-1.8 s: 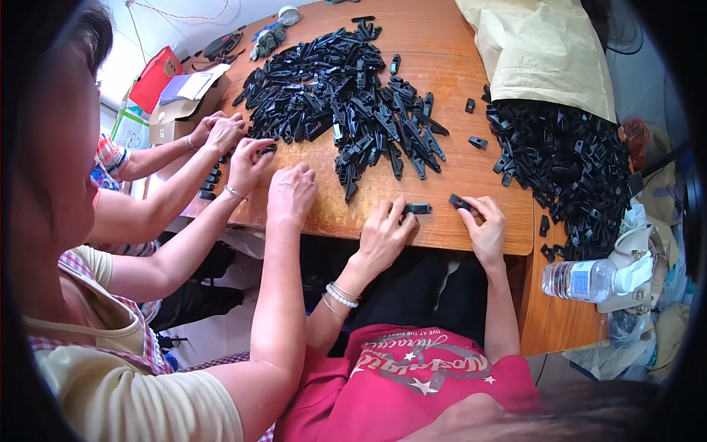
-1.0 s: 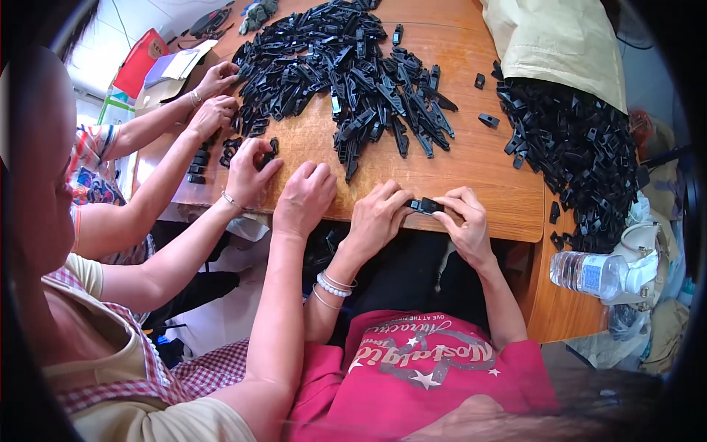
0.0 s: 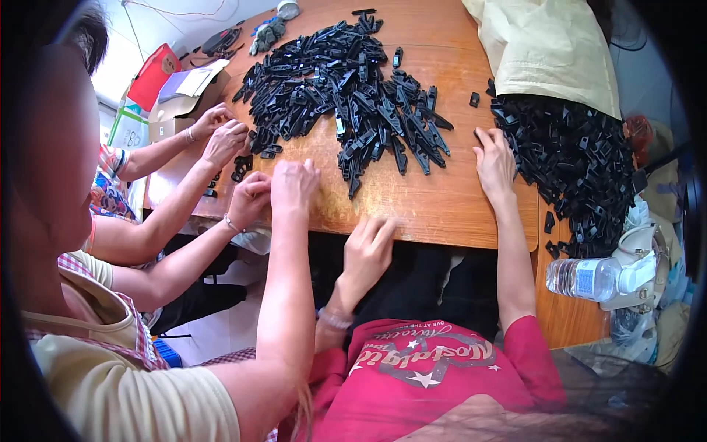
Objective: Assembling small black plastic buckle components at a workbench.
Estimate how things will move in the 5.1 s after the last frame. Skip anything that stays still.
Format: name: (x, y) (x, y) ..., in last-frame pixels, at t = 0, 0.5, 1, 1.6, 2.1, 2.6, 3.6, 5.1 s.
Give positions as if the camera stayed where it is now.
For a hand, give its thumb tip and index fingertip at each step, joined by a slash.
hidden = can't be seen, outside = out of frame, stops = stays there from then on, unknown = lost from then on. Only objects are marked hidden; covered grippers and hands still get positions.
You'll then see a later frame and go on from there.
long black buckle body: (399, 156) (409, 205) (418, 212) (385, 200) hidden hidden hidden hidden
small black buckle cap: (481, 135) (460, 191) (440, 209) (390, 197) hidden hidden hidden hidden
long black buckle body: (421, 158) (421, 158) (421, 158) (421, 158) (425, 163) (418, 210) hidden hidden
small black buckle cap: (474, 99) (474, 99) (474, 99) (475, 99) (457, 142) (456, 178) hidden hidden
long black buckle body: hidden hidden hidden hidden hidden (432, 152) (432, 152) (401, 207)
left hand: (397, 229)/(395, 217) (401, 219)/(402, 203) (406, 220)/(409, 208) (374, 189)/(392, 200) (420, 170)/(419, 163) (418, 223)/(416, 215) (371, 256)/(366, 249) (405, 172)/(406, 189)
right hand: (482, 150)/(484, 133) (457, 203)/(462, 184) (443, 220)/(440, 205) (472, 102)/(476, 98) (457, 139)/(462, 140) (454, 183)/(459, 174) (481, 154)/(484, 140) (472, 139)/(481, 128)

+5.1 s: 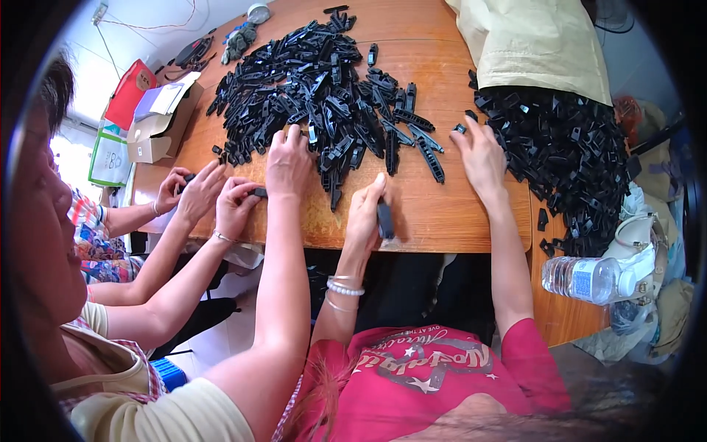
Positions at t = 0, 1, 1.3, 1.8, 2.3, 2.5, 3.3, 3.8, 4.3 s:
long black buckle body: (432, 162) (420, 211) (420, 211) hidden hidden hidden hidden hidden hidden
small black buckle cap: (460, 129) (444, 209) (429, 211) hidden hidden hidden hidden hidden hidden
long black buckle body: (391, 152) (391, 152) (391, 152) (391, 152) (416, 201) (423, 203) (417, 209) hidden hidden
small black buckle cap: hidden (471, 119) (471, 119) (472, 117) (448, 175) (446, 189) (425, 207) hidden hidden
long black buckle body: hidden hidden hidden hidden (399, 131) (399, 131) (399, 131) (390, 160) (430, 191)
small black buckle cap: hidden hidden hidden hidden (459, 107) (459, 107) (459, 107) (453, 109) (466, 153)
left hand: (387, 180)/(389, 197) (410, 217)/(408, 206) (413, 217)/(411, 206) (370, 263)/(369, 252) (417, 210)/(413, 196) (415, 209)/(415, 200) (414, 220)/(415, 203) (386, 138)/(387, 140) (424, 197)/(421, 185)
right hand: (456, 137)/(465, 124) (444, 216)/(439, 199) (435, 215)/(432, 201) (475, 121)/(478, 116) (451, 178)/(454, 167) (453, 200)/(453, 187) (435, 210)/(429, 195) (457, 114)/(458, 109) (466, 154)/(471, 138)

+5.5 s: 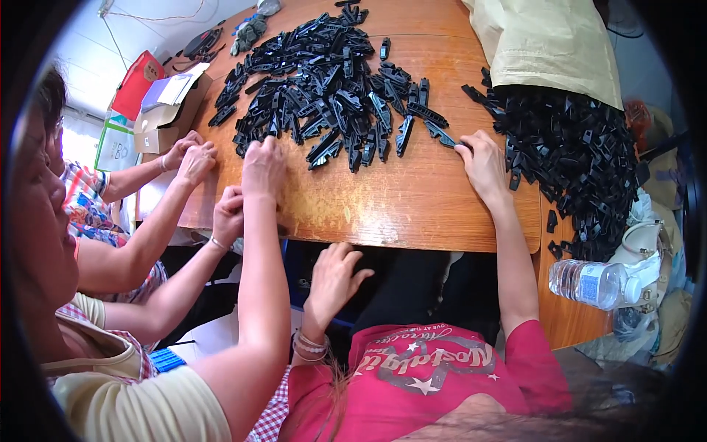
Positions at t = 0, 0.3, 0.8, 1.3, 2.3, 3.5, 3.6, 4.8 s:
long black buckle body: (441, 135) (439, 143) (421, 211) (422, 209) hidden hidden hidden hidden
small black buckle cap: (462, 145) (464, 169) (452, 186) (434, 208) hidden hidden hidden hidden
long black buckle body: (404, 135) (404, 135) (404, 135) (404, 135) (425, 196) hidden hidden hidden
small black buckle cap: hidden hidden (489, 173) (489, 173) (449, 194) hidden hidden hidden
long black buckle body: (428, 115) (428, 115) (428, 115) (428, 115) (428, 115) (399, 138) (400, 140) (439, 214)
small black buckle cap: hidden hidden hidden hidden hidden (461, 139) (466, 141) (451, 194)
left hand: (370, 267)/(362, 256) (440, 160)/(442, 150) (418, 211)/(412, 201) (422, 217)/(419, 205) (423, 203)/(415, 192) (431, 155)/(430, 146) (430, 160)/(428, 150) (441, 194)/(436, 193)
right hand: (457, 146)/(462, 138) (467, 170)/(467, 167) (457, 195)/(457, 178) (440, 216)/(438, 200) (453, 203)/(454, 188) (468, 145)/(466, 123) (470, 149)/(469, 127) (458, 197)/(451, 181)

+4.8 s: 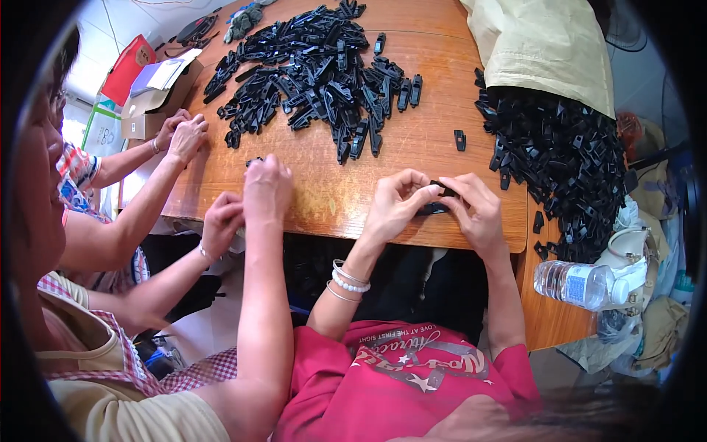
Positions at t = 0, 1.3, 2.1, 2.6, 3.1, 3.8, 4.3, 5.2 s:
long black buckle body: (374, 138) (409, 178) (412, 188) (414, 190) hidden hidden hidden hidden
small black buckle cap: (460, 140) (458, 159) (436, 187) (431, 189) hidden hidden hidden hidden
bunch of long black buckle bodies: hidden (383, 90) (383, 90) (383, 90) (383, 90) (365, 101) (392, 130) (388, 137)
handful of black buckle caps: hidden hidden hidden hidden hidden hidden (526, 139) (501, 120)
left hand: (434, 189)/(429, 188) (402, 191)/(400, 175) (403, 195)/(403, 183) (405, 197)/(407, 187) (338, 265)/(336, 254) (399, 143)/(382, 98) (419, 178)/(410, 137) (514, 109)/(505, 94)
right hand: (451, 192)/(445, 176) (466, 153)/(456, 143) (443, 196)/(448, 187) (433, 197)/(431, 182) (435, 170)/(430, 163) (346, 79)/(346, 64) (516, 119)/(518, 116) (515, 113)/(518, 106)

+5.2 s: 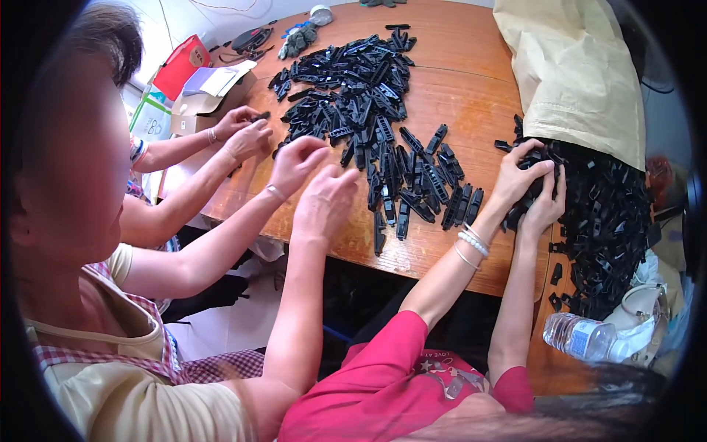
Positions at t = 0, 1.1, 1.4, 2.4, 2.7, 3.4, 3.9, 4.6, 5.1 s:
handful of black buckle caps: hidden (570, 183) (559, 191) (500, 186) stops
long black buckle body: hidden hidden hidden (437, 198) (436, 221) (442, 263) (431, 270) hidden hidden
small black buckle cap: hidden hidden hidden (461, 257) (467, 243) (462, 272) (444, 273) hidden hidden
long black buckle body: hidden hidden hidden hidden hidden (452, 215) (452, 215) (445, 209) (444, 264)
small black buckle cap: hidden hidden hidden hidden hidden (479, 245) (479, 245) (475, 258) (464, 269)
left hand: (547, 162)/(541, 145) (436, 108)/(435, 102) (556, 186)/(548, 157) (449, 205)/(435, 196) (439, 230)/(432, 222) (429, 262)/(431, 249) (427, 269)/(425, 260) (441, 227)/(433, 222) (432, 268)/(437, 257)
right hand: (548, 165)/(552, 158) (536, 140)/(534, 133) (575, 200)/(590, 196) (458, 263)/(466, 254) (467, 250)/(472, 243) (459, 278)/(462, 260) (474, 265)/(474, 253) (476, 262)/(482, 252) (464, 275)/(465, 261)

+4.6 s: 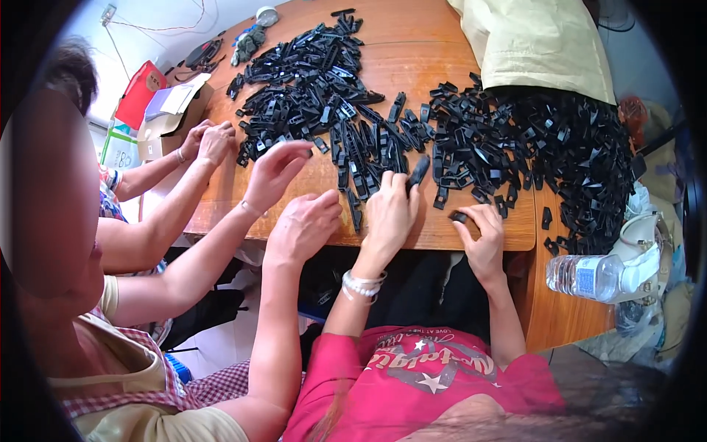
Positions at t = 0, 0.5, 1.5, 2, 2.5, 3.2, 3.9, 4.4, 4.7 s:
long black buckle body: (418, 173) (428, 229) hidden hidden hidden hidden hidden hidden hidden
small black buckle cap: (458, 217) (450, 229) hidden hidden hidden hidden hidden hidden hidden
long black buckle body: (353, 210) (353, 210) (366, 217) (416, 231) (377, 248) hidden hidden hidden hidden
small black buckle cap: hidden (482, 196) (463, 206) (442, 231) (387, 254) hidden hidden hidden hidden
long black buckle body: hidden hidden (377, 190) (377, 190) (377, 190) (414, 212) (428, 222) (425, 224) (383, 266)
small black buckle cap: hidden hidden hidden hidden (452, 180) (466, 209) (450, 224) (436, 226) (397, 266)
left hand: (417, 192)/(408, 189) (417, 235)/(419, 223) (368, 237)/(364, 226) (406, 241)/(408, 226) (373, 224)/(383, 236) (412, 219)/(400, 208) (414, 225)/(416, 214) (420, 229)/(419, 218) (377, 270)/(373, 258)
right hand: (460, 220)/(464, 209) (451, 236)/(448, 221) (465, 209)/(460, 193) (442, 238)/(440, 221) (451, 193)/(455, 185) (466, 218)/(470, 206) (454, 235)/(455, 220) (443, 236)/(444, 221) (455, 232)/(455, 222)

